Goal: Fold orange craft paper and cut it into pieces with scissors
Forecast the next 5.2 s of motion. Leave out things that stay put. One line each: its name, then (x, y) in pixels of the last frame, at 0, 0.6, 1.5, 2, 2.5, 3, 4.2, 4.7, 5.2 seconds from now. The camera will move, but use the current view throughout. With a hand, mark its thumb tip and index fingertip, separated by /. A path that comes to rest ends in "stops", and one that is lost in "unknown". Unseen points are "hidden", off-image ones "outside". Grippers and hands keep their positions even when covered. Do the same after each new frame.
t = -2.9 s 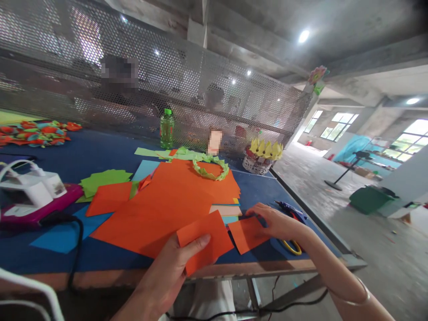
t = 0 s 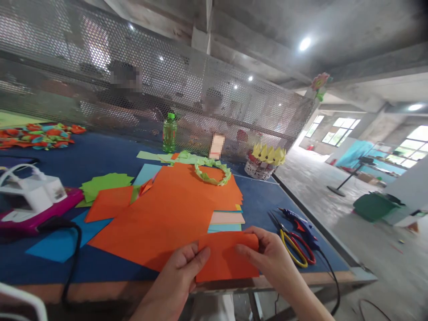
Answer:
small orange paper piece: (227, 256) (228, 257) (239, 243) (218, 257) (219, 252) (224, 254) (225, 245) (215, 196) (211, 189)
yellow and red scissors: (291, 240) (291, 240) (291, 240) (291, 240) (291, 240) (291, 240) (288, 238) (262, 228) (233, 199)
left hand: (218, 244)/(222, 242) (219, 245)/(222, 241) (213, 244)/(215, 233) unknown
right hand: (234, 248)/(236, 244) (240, 237)/(230, 240) (249, 248)/(242, 248) (240, 296)/(227, 292) (240, 249)/(231, 234) (240, 246)/(237, 248) (293, 244)/(290, 234) (254, 229)/(248, 222) (228, 192)/(222, 197)

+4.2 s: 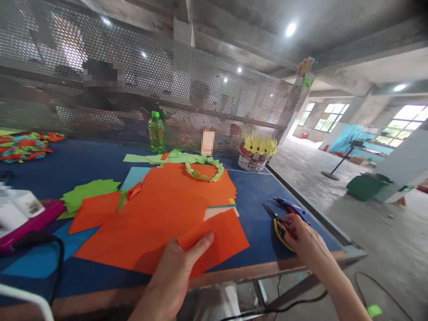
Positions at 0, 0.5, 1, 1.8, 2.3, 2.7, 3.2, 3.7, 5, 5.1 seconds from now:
small orange paper piece: (215, 241) (202, 193) (198, 187) (192, 178) (193, 178) (194, 178) (194, 179) (196, 180) (201, 187) (201, 187)
yellow and red scissors: (282, 226) (252, 221) (222, 194) (222, 201) (223, 202) (223, 202) (222, 202) (222, 203) (226, 204) (226, 204)
left hand: (214, 228)/(207, 216) (206, 189)/(202, 186) unknown
right hand: (287, 232)/(283, 222) (244, 222)/(240, 216) (217, 188)/(213, 193) (215, 202)/(213, 203) (216, 202)/(214, 205) (218, 201)/(215, 208) (216, 200)/(216, 209) (214, 203)/(216, 210) (217, 201)/(222, 211) (217, 201)/(223, 211)

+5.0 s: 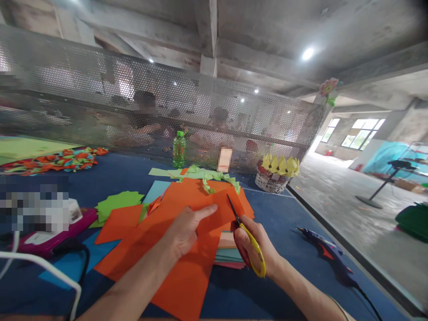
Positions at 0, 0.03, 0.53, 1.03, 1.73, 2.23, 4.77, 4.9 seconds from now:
small orange paper piece: (219, 210) (219, 210) (219, 212) (219, 215) (219, 217) (216, 216) hidden (150, 266)
yellow and red scissors: (245, 234) (245, 234) (246, 233) (247, 233) (248, 233) (248, 230) hidden (260, 228)
left hand: (221, 205)/(221, 203) (221, 205)/(221, 203) (224, 208)/(225, 206) (223, 209)/(225, 207) (226, 211)/(226, 210) (223, 208)/(226, 207) unknown
right hand: (235, 229)/(240, 239) (235, 228)/(240, 240) (234, 230)/(236, 236) (235, 229)/(239, 238) (236, 227)/(241, 238) (236, 223)/(244, 236) (185, 177)/(188, 179) (188, 199)/(188, 214)

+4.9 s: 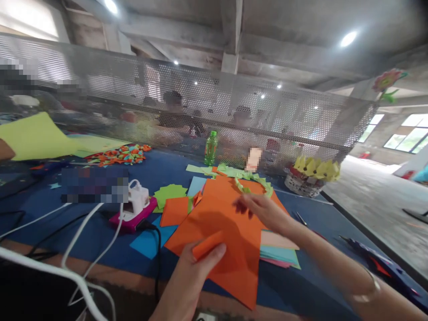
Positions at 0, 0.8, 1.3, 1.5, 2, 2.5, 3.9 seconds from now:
small orange paper piece: (217, 250) (265, 282) (297, 247) (298, 247) (300, 252) (297, 256) (280, 261)
large orange paper sheet: (221, 234) (221, 234) (222, 245) (220, 243) (216, 243) (219, 241) (256, 248)
orange paper offcut: (175, 211) (175, 211) (175, 211) (175, 211) (175, 211) (175, 211) (184, 204)
left hand: (227, 244)/(227, 239) (250, 270)/(247, 273) (246, 311)/(251, 288) (242, 296)/(236, 260) (230, 298)/(237, 264) (242, 288)/(246, 277) (179, 202)/(173, 200)
right hand: (239, 195)/(235, 209) (280, 272)/(283, 285) (309, 252)/(313, 269) (312, 251)/(318, 269) (316, 255)/(319, 271) (312, 259)/(315, 274) (290, 262)/(291, 273)

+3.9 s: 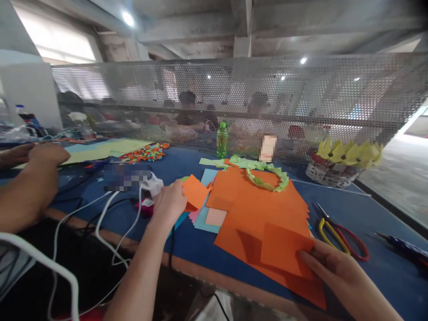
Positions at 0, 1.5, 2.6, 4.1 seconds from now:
small orange paper piece: (288, 251) (254, 245) (284, 264) (283, 261)
yellow and red scissors: (336, 232) (336, 228) (311, 213) (291, 203)
large orange paper sheet: (262, 236) (272, 239) (262, 235) (262, 236)
left hand: (189, 191)/(184, 189) (264, 244)/(262, 222) outside/(308, 286) outside/(309, 291)
right hand: (297, 253)/(300, 264) (341, 239)/(335, 231) (322, 225)/(312, 214) (285, 207)/(286, 201)

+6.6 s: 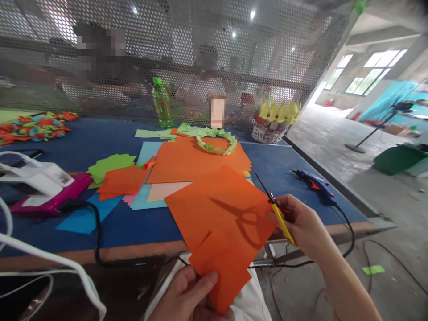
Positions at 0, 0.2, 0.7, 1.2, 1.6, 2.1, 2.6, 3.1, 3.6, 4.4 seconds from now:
small orange paper piece: (221, 267) (221, 268) (221, 266) (216, 276) (216, 277) (214, 271) (215, 272) stops
yellow and red scissors: (277, 210) (276, 209) (286, 204) (218, 235) (215, 228) (217, 222) (215, 224) stops
large orange paper sheet: (221, 214) (220, 216) (218, 224) (215, 223) (217, 226) (217, 225) (218, 226) (219, 226) (219, 227) (219, 223)
left hand: (222, 267)/(223, 277) (222, 267)/(223, 272) (225, 266)/(228, 278) (222, 269)/(224, 285) (216, 267)/(221, 278) (196, 257)/(213, 263) (207, 265)/(214, 266) (212, 266)/(218, 270) (212, 266)/(216, 268) (221, 252)/(222, 249)
right hand: (267, 213)/(273, 210) (265, 214)/(271, 210) (281, 216)/(286, 207) (235, 240)/(224, 231) (229, 234)/(221, 227) stops

